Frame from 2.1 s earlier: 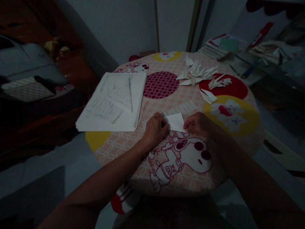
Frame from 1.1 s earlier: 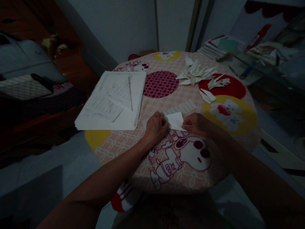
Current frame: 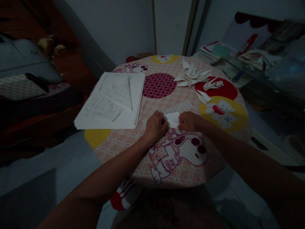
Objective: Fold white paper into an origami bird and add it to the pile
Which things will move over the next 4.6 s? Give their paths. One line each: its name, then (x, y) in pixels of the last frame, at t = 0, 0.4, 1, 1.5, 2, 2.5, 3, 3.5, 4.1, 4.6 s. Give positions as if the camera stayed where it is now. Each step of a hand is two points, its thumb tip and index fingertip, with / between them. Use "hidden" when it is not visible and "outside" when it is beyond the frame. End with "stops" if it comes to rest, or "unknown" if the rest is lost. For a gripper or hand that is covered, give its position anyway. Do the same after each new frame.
left hand: (165, 122)/(164, 124) (165, 122)/(164, 124) (165, 122)/(165, 124) (166, 125)/(164, 120) (158, 122)/(161, 117) (167, 122)/(166, 109) (170, 115)/(173, 105) (174, 118)/(185, 117) (174, 125)/(174, 127) (173, 125)/(171, 127)
right hand: (180, 126)/(181, 126) (188, 128)/(184, 128) (175, 127)/(177, 126) (173, 127)/(176, 126) (178, 128)/(178, 128) (180, 114)/(183, 114) (177, 126)/(178, 124) (182, 132)/(182, 129) (180, 128)/(180, 131) (180, 127)/(182, 130)

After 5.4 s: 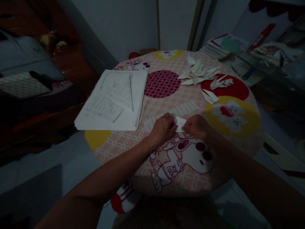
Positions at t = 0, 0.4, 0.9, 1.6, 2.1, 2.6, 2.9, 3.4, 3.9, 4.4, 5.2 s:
small folded white origami paper: (180, 124) (180, 124) (181, 124) (173, 126) (173, 126) (172, 125) (172, 125) (174, 124) (175, 121) (180, 113) (183, 116)
left hand: (176, 126)/(174, 127) (176, 127)/(174, 127) (176, 126)/(174, 128) (164, 126)/(168, 129) (165, 129)/(164, 132) (164, 130)/(164, 133) (165, 130)/(164, 133) (169, 127)/(166, 124) (172, 127)/(167, 131) (174, 123)/(168, 127) (172, 127)/(170, 129)
right hand: (183, 129)/(187, 133) (184, 129)/(186, 130) (189, 131)/(188, 131) (179, 128)/(178, 126) (179, 128)/(178, 126) (174, 129)/(176, 125) (177, 129)/(176, 125) (181, 128)/(177, 125) (182, 125)/(183, 121) (181, 125)/(181, 120) (181, 123)/(183, 127)

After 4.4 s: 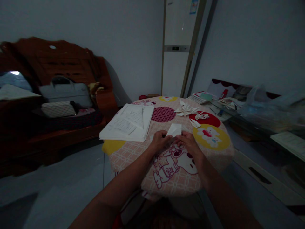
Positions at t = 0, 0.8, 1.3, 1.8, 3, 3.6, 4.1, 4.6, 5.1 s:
small folded white origami paper: (175, 130) (177, 132) (175, 134) (170, 137) (172, 143) stops
right hand: (176, 136)/(176, 135) (176, 136)/(178, 140) (173, 137)/(176, 144) (171, 137)/(171, 143) (175, 138)/(174, 135) (177, 138)/(175, 136) (176, 137)/(174, 134) (177, 136)/(174, 137) (175, 135)/(174, 139)

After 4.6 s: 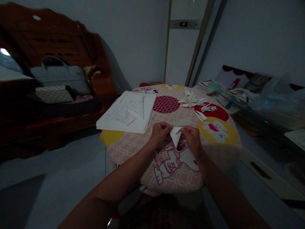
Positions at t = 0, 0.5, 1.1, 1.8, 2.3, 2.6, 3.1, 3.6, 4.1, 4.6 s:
small folded white origami paper: (176, 135) (176, 135) (176, 137) (178, 136) (176, 135) (177, 135) (175, 139) (174, 139) (172, 133) (172, 128)
right hand: (180, 129)/(177, 130) (179, 128)/(178, 133) (179, 129)/(178, 134) (180, 128)/(181, 133) (175, 133)/(173, 134) (175, 134)/(174, 135) (173, 137)/(174, 139) (174, 134)/(175, 141) (171, 137)/(173, 143) (175, 134)/(174, 140)

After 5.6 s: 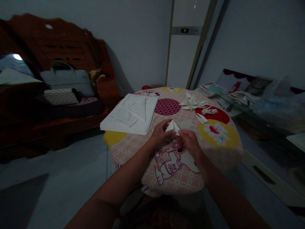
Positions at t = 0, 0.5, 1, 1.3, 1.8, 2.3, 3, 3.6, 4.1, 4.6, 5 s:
small folded white origami paper: (173, 128) (175, 133) stops
left hand: (176, 132)/(172, 121) (173, 129)/(173, 126) (173, 128)/(173, 126) (172, 128)/(173, 127) (173, 128)/(173, 127) (170, 126)/(169, 131) (173, 135)/(173, 132) (174, 133)/(172, 128) (174, 130)/(170, 130) (172, 129)/(170, 124) (173, 131)/(171, 124)
right hand: (178, 131)/(177, 137) (175, 135)/(177, 125) (176, 135)/(176, 125) (179, 132)/(177, 124) (181, 133)/(180, 122) (181, 133)/(181, 121) (182, 133)/(181, 123) (181, 134)/(182, 130) (182, 131)/(183, 132) (179, 135)/(178, 129) (180, 135)/(181, 128)

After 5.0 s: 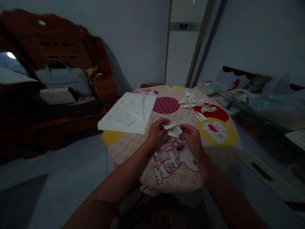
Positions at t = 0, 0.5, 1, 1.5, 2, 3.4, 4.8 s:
left hand: (171, 130)/(169, 123) (174, 133)/(174, 122) (171, 126)/(171, 124) (167, 128)/(171, 124) (167, 130)/(172, 127) (173, 129)/(172, 126) (169, 129)/(168, 129)
right hand: (179, 134)/(179, 127) (181, 130)/(180, 128) (176, 134)/(177, 119) (177, 134)/(174, 133) (178, 135)/(171, 134) (174, 133)/(175, 137) (177, 133)/(174, 128)

